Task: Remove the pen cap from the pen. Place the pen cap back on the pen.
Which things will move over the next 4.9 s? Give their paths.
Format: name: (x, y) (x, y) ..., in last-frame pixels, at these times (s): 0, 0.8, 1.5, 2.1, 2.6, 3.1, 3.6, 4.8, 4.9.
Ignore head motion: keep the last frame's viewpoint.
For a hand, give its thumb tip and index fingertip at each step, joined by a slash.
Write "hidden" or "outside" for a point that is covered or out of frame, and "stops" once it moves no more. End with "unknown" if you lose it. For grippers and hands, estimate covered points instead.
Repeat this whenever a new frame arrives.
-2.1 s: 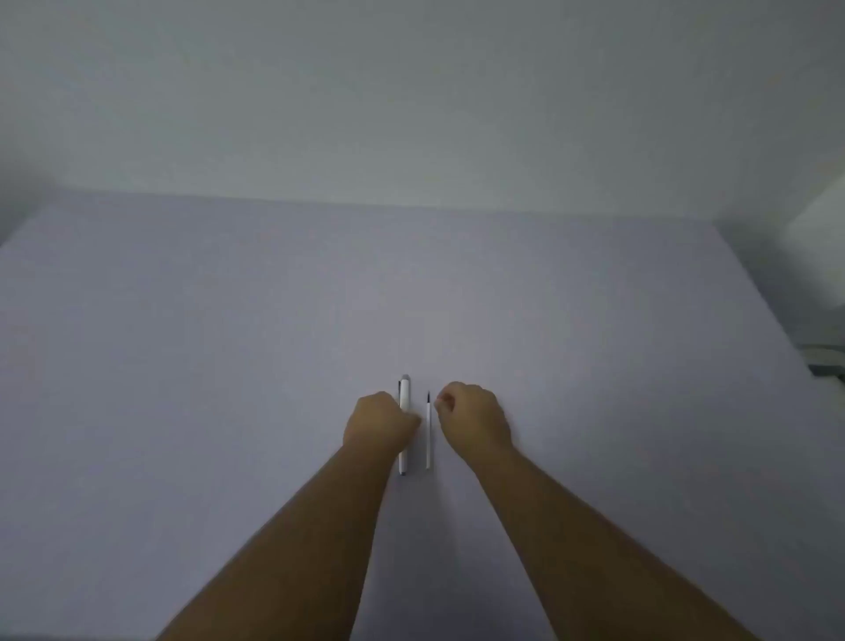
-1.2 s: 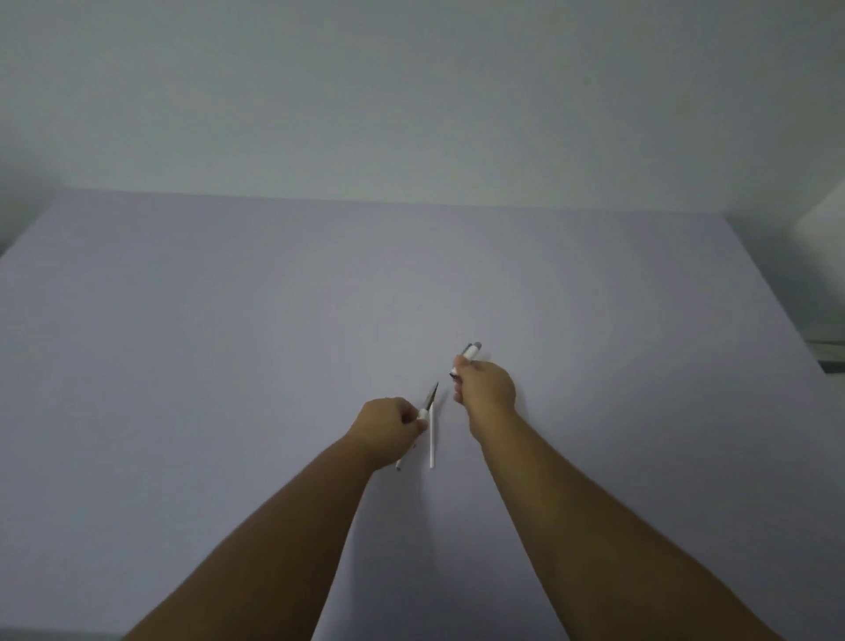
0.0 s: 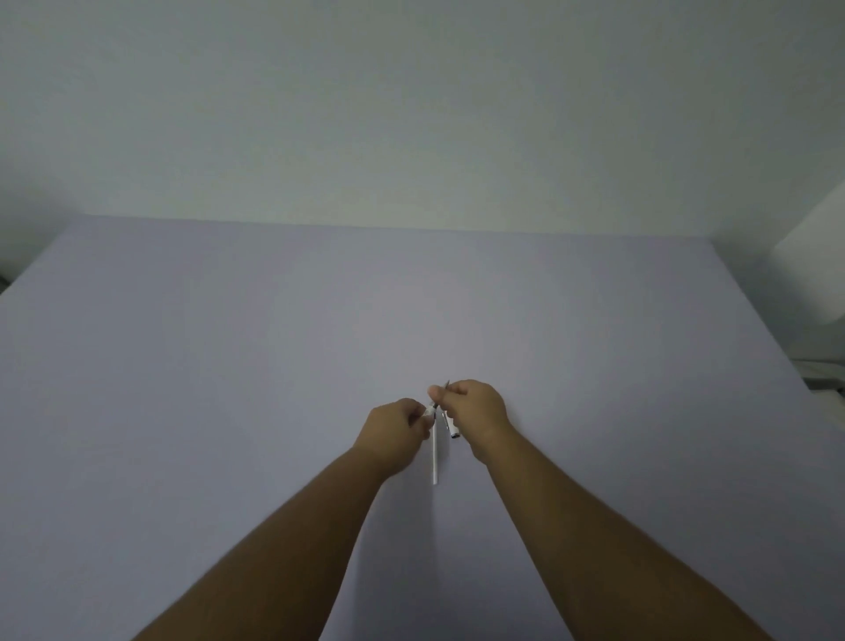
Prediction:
white pen barrel: (424, 420) (422, 411) (416, 413) (415, 411) (415, 408) (415, 400) (408, 412) (421, 413) (425, 411)
silver pen tip section: (441, 397) (445, 392) (436, 396) (433, 396) (438, 389) (452, 365) (465, 391) (460, 431) (460, 431)
translucent refill with dark ink: hidden hidden hidden hidden hidden (435, 381) (427, 392) (441, 397) (442, 396)
left hand: (426, 409)/(425, 424) (421, 399)/(426, 410) (415, 405)/(419, 419) (412, 404)/(414, 416) (414, 401)/(418, 412) (418, 391)/(426, 389) (405, 405)/(421, 403) (422, 406)/(434, 403) (425, 405)/(437, 401)
right hand: (430, 387)/(439, 406) (437, 390)/(436, 390) (436, 382)/(438, 394) (431, 384)/(432, 394) (435, 384)/(432, 379) (452, 366)/(442, 353) (469, 398)/(464, 389) (452, 396)/(445, 397) (450, 391)/(443, 390)

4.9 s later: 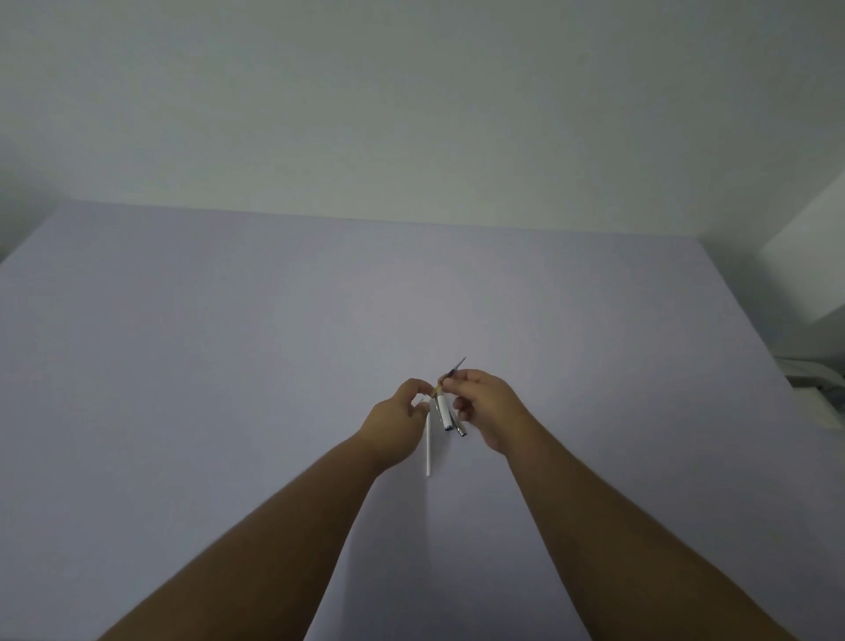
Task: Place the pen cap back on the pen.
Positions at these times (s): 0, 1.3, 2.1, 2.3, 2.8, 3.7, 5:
white pen barrel: (420, 403) (404, 413) (382, 423) (391, 422) (404, 420) (412, 415) (418, 417)
silver pen tip section: (458, 424) (458, 424) (458, 424) (458, 424) (457, 420) (456, 414) (449, 367)
white pen refill: (428, 440) (428, 440) (424, 390) (429, 381) (433, 391) (420, 399) (429, 401)
translucent refill with dark ink: (437, 389) (481, 432) hidden hidden hidden hidden (486, 450)
left hand: (421, 398)/(432, 394) (407, 411)/(409, 404) (387, 425)/(384, 420) (395, 423)/(393, 419) (410, 420)/(408, 417) (417, 416)/(423, 396) (424, 419)/(428, 399)
right hand: (445, 384)/(439, 383) (479, 411)/(484, 420) (426, 391)/(426, 397) (433, 381)/(427, 389) (435, 392)/(431, 401) (470, 405)/(471, 411) (444, 370)/(446, 373)

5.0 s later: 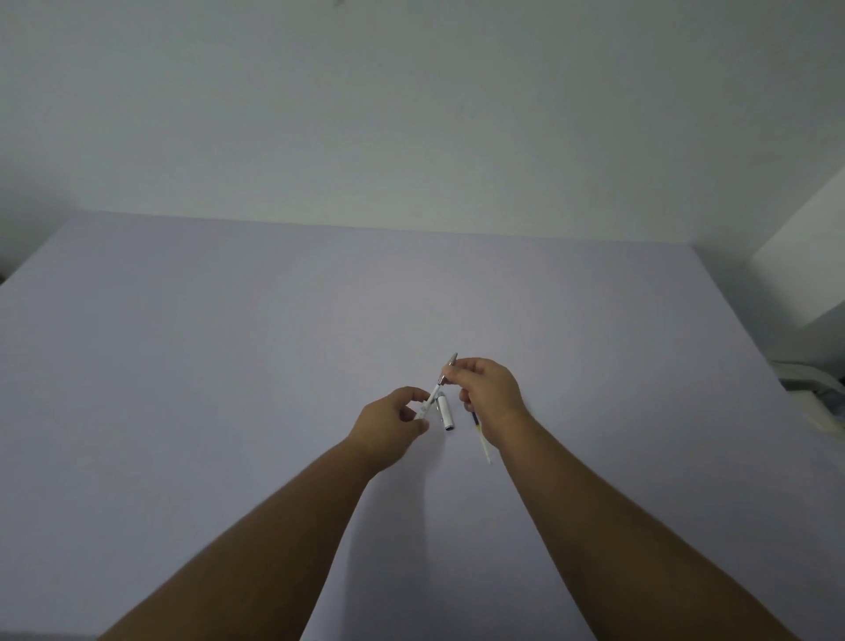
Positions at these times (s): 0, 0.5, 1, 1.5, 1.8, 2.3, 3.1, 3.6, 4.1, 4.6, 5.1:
white pen barrel: (420, 415) (421, 413) (422, 418) (425, 425) (427, 424) (423, 419) (426, 417) (430, 409) (412, 421) (394, 437) (398, 441)
white pen cap with clip: (445, 411) (445, 411) (445, 411) (445, 411) (445, 411) (445, 411) (445, 411) (445, 411) (445, 411) (441, 402) (434, 359)
silver pen tip section: (449, 366) (438, 382) (442, 378) (450, 383) (452, 379) (448, 375) (448, 372) (449, 376) (426, 376) (405, 391) (412, 395)
left hand: (425, 417)/(429, 398) (426, 412)/(426, 406) (435, 404)/(434, 397) (439, 411)/(438, 405) (441, 408)/(438, 404) (439, 404)/(435, 400) (440, 402)/(435, 398) (439, 402)/(436, 400) (426, 407)/(419, 404) (407, 426)/(397, 424) (413, 431)/(404, 427)
right hand: (445, 369)/(446, 372) (428, 382)/(431, 388) (435, 359)/(430, 373) (431, 364)/(453, 387) (434, 365)/(448, 388) (434, 365)/(439, 380) (438, 364)/(437, 372) (437, 367)/(444, 381) (454, 358)/(452, 375) (445, 391)/(453, 395) (432, 361)/(427, 368)

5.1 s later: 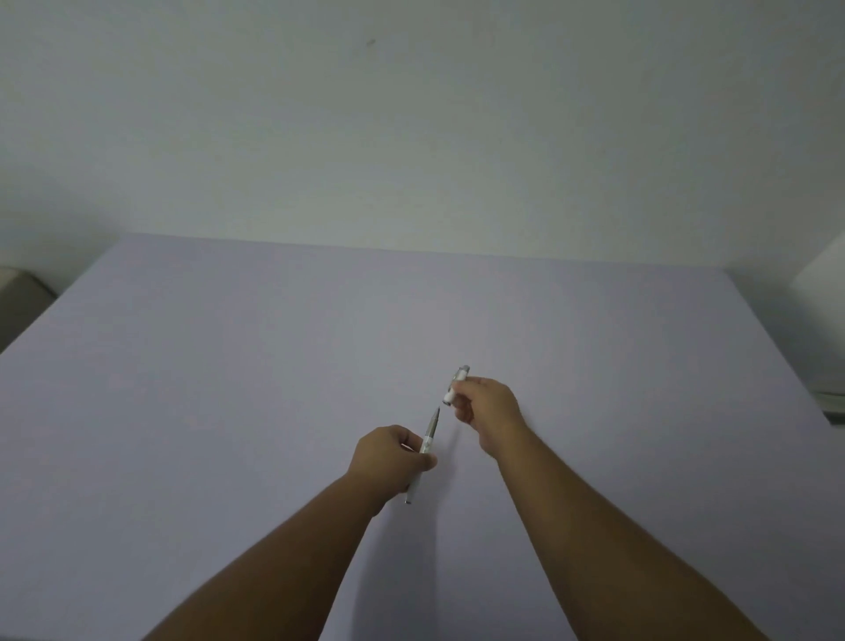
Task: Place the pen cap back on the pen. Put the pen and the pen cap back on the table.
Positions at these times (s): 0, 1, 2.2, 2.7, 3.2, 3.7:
white pen barrel: (419, 468) (428, 458) (434, 465) stops
white pen cap with clip: (456, 385) (444, 400) (440, 418) stops
translucent refill with dark ink: (505, 469) (505, 469) (490, 452) (469, 447) stops
left hand: (434, 458)/(424, 454) (441, 445)/(430, 443) (444, 449)/(431, 446) stops
right hand: (453, 387)/(448, 393) (440, 400)/(441, 402) (490, 444)/(492, 447) (468, 436)/(471, 443) stops

